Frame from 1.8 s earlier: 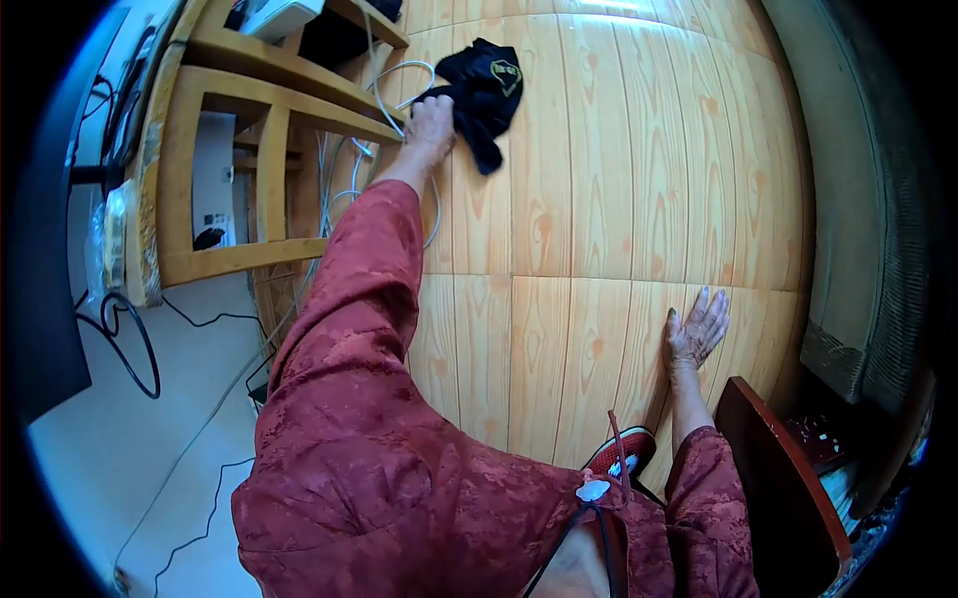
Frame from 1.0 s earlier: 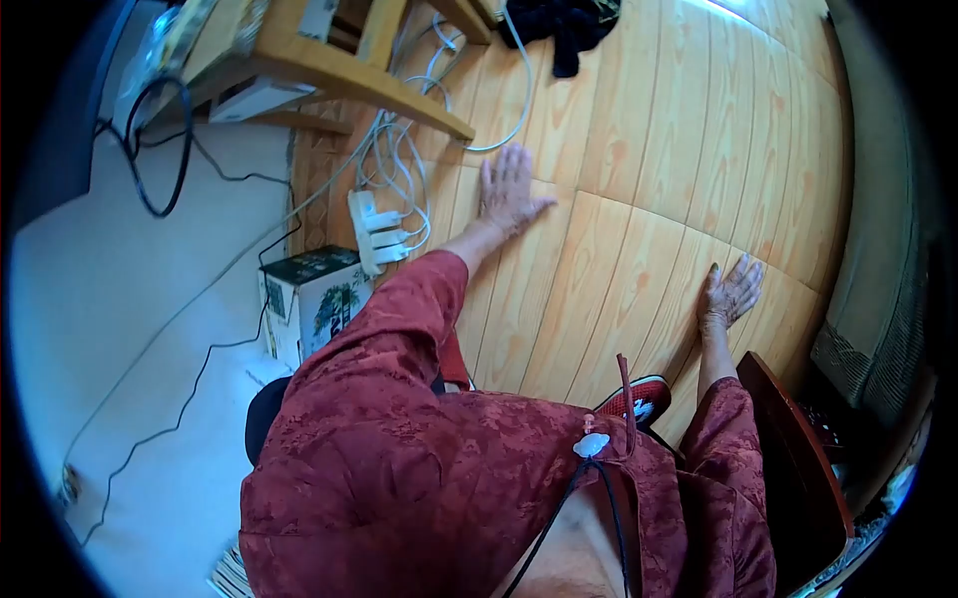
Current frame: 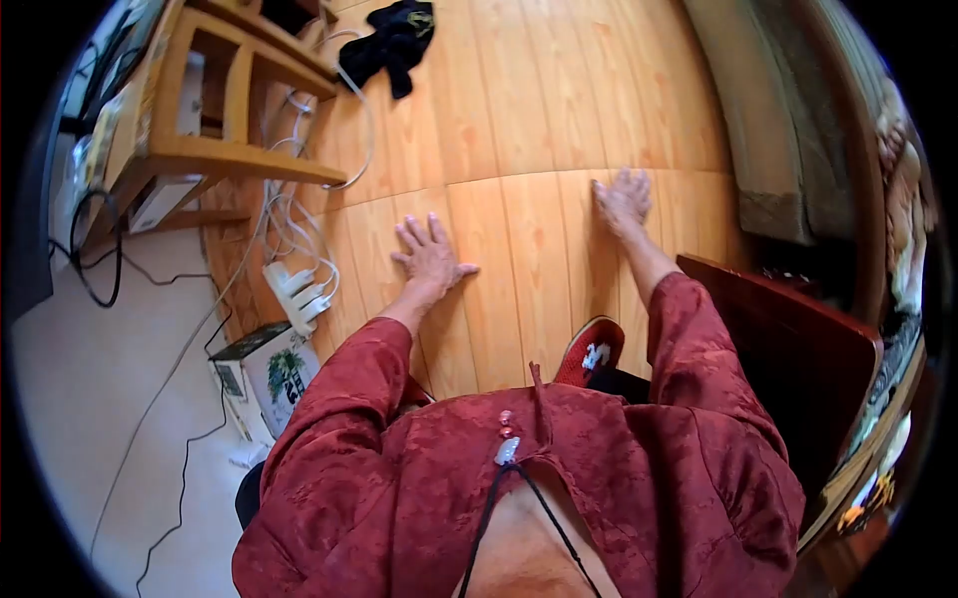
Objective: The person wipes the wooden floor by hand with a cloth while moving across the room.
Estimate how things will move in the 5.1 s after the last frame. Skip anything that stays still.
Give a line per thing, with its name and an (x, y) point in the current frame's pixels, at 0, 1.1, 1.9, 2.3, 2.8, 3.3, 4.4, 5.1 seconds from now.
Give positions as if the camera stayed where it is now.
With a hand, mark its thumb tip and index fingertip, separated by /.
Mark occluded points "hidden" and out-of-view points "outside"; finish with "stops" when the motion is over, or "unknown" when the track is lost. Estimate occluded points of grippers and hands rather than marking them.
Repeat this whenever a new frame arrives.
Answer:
black cloth with gold emblem: (392, 43) (392, 43) (392, 43) (396, 39) (401, 37) (394, 33) (418, 56) outside
left hand: (475, 269)/(428, 215) (462, 206)/(442, 164) (409, 103)/(409, 53) (394, 65)/(426, 9) (396, 52)/(421, 10) (398, 22)/(413, 15) (398, 13)/(378, 23) (398, 19)/(370, 28)
right hand: (594, 184)/(626, 169) (588, 157)/(593, 91) (585, 146)/(597, 96) (571, 142)/(590, 94) (547, 120)/(591, 94) (540, 129)/(590, 105) (431, 78)/(409, 61) outside

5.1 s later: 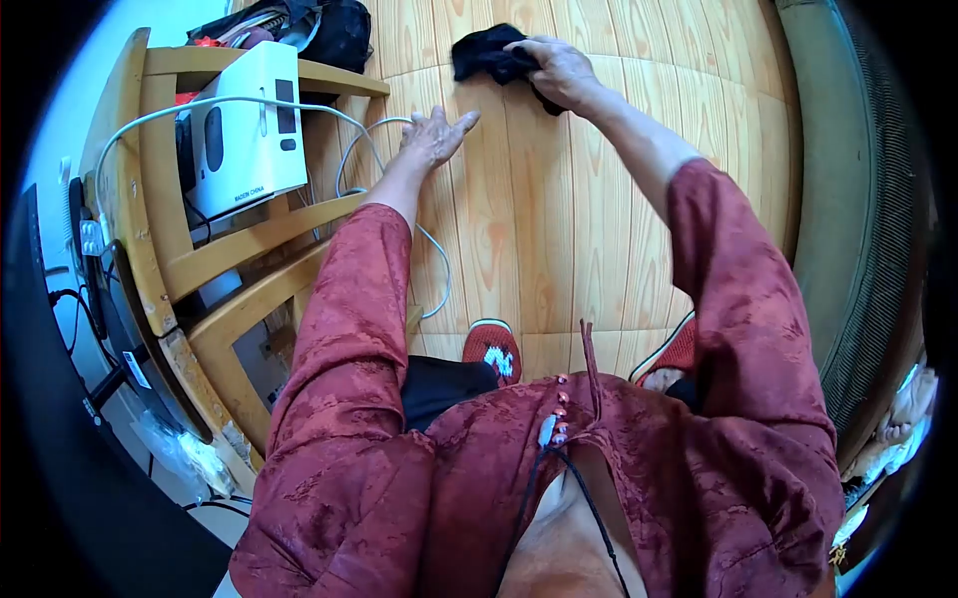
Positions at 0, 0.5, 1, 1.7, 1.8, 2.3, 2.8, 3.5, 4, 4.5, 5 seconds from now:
black cloth with gold emblem: (504, 60) (561, 241) (615, 75) (643, 75) (689, 94) (749, 331) (778, 234) outside (754, 59) (659, 25) (715, 32)
left hand: (476, 120)/(434, 108) (477, 184)/(434, 110) (476, 186)/(433, 111) (473, 187)/(434, 110) (473, 186)/(434, 109) (522, 182)/(474, 106) (529, 190)/(470, 109) (529, 195)/(468, 110) (532, 193)/(468, 110) stops
right hand: (527, 72)/(509, 48) (577, 286)/(555, 274) (631, 108)/(618, 69) (660, 103)/(646, 71) (707, 112)/(703, 75) (747, 322)/(761, 336) (789, 221)/(778, 226) outside (775, 65)/(771, 55) (657, 48)/(672, 29) (733, 36)/(729, 23)

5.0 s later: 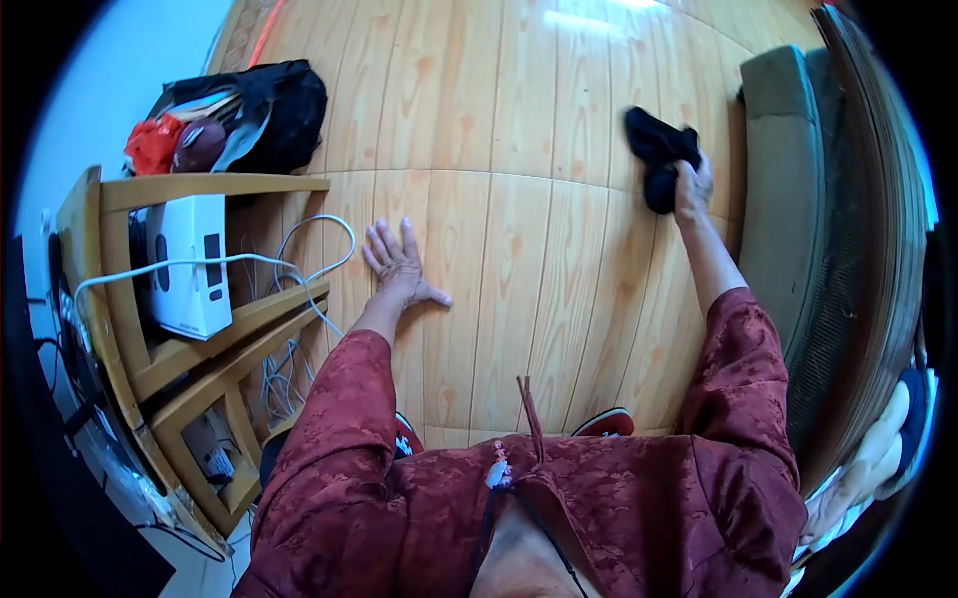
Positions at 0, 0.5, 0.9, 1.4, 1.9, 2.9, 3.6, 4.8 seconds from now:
black cloth with gold emblem: (662, 152) (536, 95) (439, 195) (465, 131) (592, 202) (553, 164) (468, 172) (430, 201)
right hand: (679, 160)/(680, 142) (550, 98)/(553, 77) (459, 248)/(434, 221) (465, 144)/(450, 129) (585, 231)/(609, 203) (539, 186)/(556, 150) (490, 190)/(501, 154) (425, 191)/(423, 155)

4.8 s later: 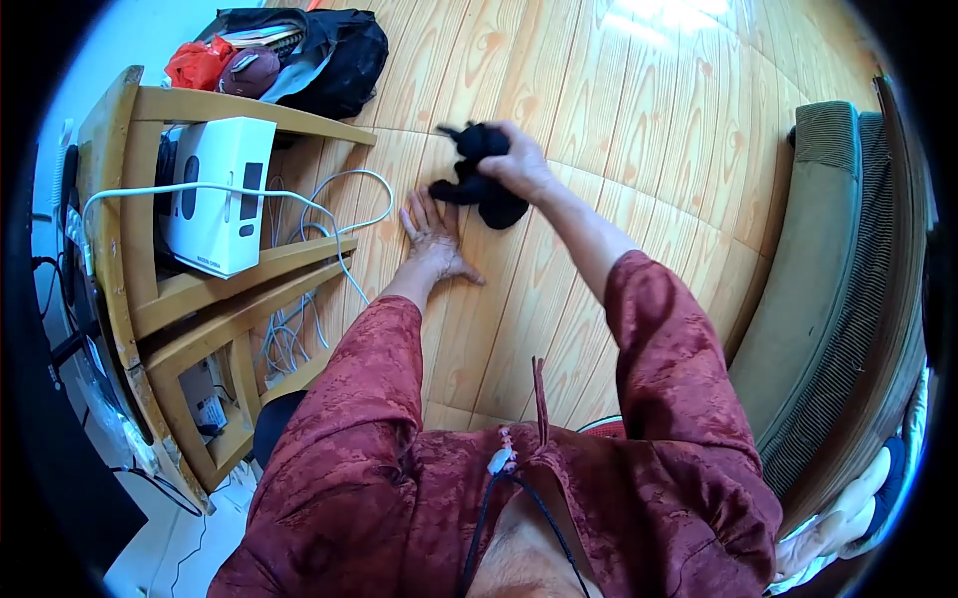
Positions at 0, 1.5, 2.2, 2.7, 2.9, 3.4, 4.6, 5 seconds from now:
black cloth with gold emblem: (484, 175) (510, 101) (630, 140) (628, 113) (648, 109) (725, 199) (561, 64) (493, 74)
right hand: (481, 164)/(484, 128) (497, 89)/(503, 69) (668, 114)/(661, 97) (593, 134)/(604, 89) (639, 97)/(657, 76) (710, 192)/(740, 184) (541, 79)/(551, 44) (477, 69)/(489, 43)

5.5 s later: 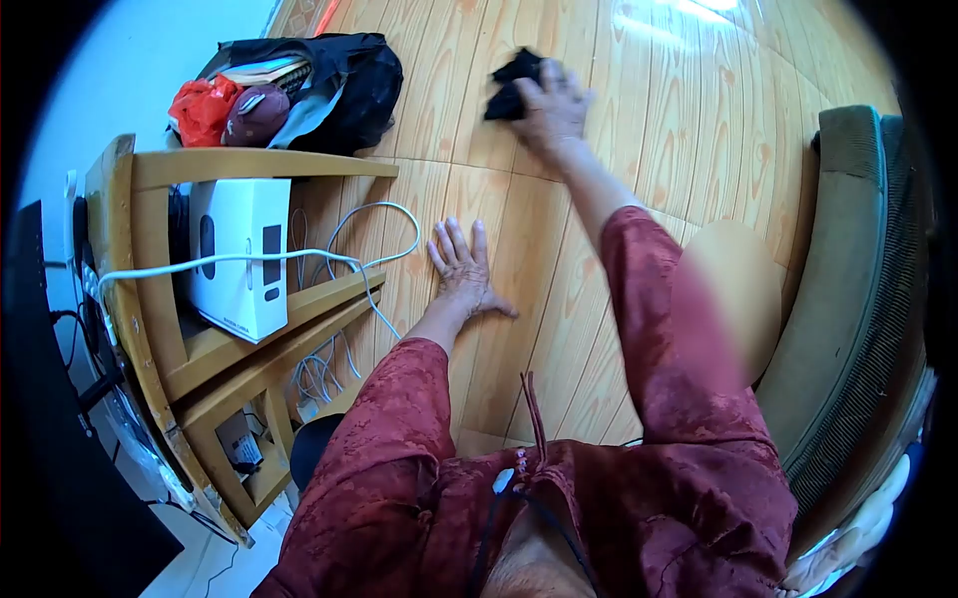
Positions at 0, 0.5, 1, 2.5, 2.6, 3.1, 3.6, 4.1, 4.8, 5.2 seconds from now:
black cloth with gold emblem: (522, 88) (633, 59) (541, 122) (549, 250) (549, 261) (539, 156) (528, 213) (607, 269) (564, 183) (536, 279)
right hand: (515, 118)/(521, 83) (627, 45)/(633, 40) (542, 148)/(530, 113) (566, 279)/(549, 247) (561, 291)/(540, 259) (526, 156)/(529, 132) (523, 230)/(517, 212) (606, 265)/(595, 256) (556, 188)/(563, 161) (540, 293)/(537, 258)

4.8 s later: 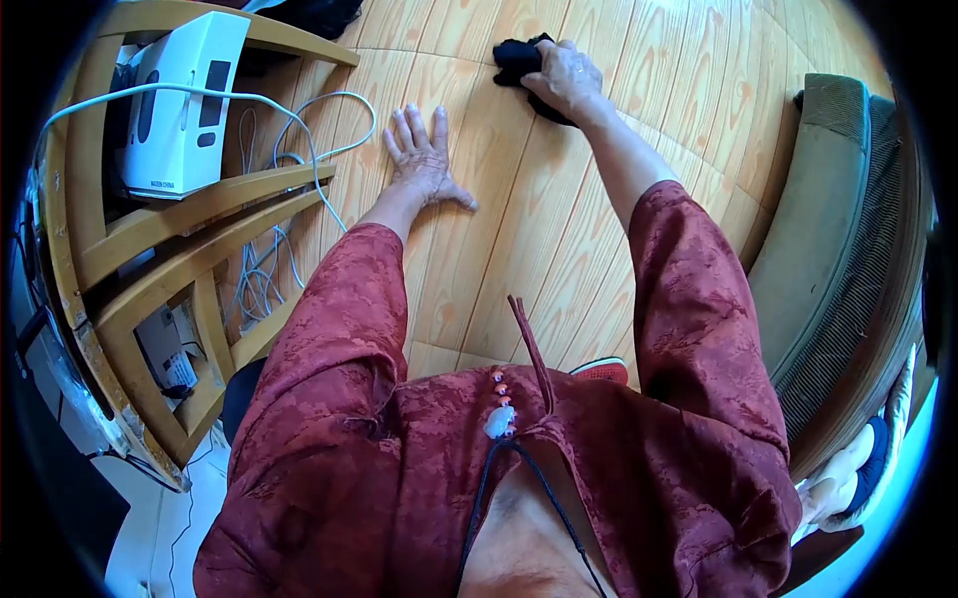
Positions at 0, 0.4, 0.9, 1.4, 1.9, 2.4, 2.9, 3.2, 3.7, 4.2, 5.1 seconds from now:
black cloth with gold emblem: (537, 75) (501, 167) (554, 247) (502, 244) (482, 230) (486, 211) (485, 154) (497, 140) (507, 212) (446, 219) (463, 248)
left hand: (470, 206)/(435, 110) (472, 205)/(433, 107) (521, 213)/(490, 158) (466, 214)/(464, 206) (434, 198)/(430, 199) (510, 272)/(502, 196) (549, 179)/(479, 105) (552, 166)/(532, 110) (531, 239)/(538, 229) (452, 193)/(460, 166) (438, 203)/(473, 200)
right hand: (529, 78)/(538, 55) (505, 183)/(504, 146) (563, 238)/(546, 230) (520, 221)/(506, 213) (523, 225)/(531, 217) (532, 215)/(547, 215) (600, 196)/(634, 178) (585, 202)/(625, 179) (582, 202)/(624, 181) (586, 201)/(626, 178) (505, 248)/(503, 237)

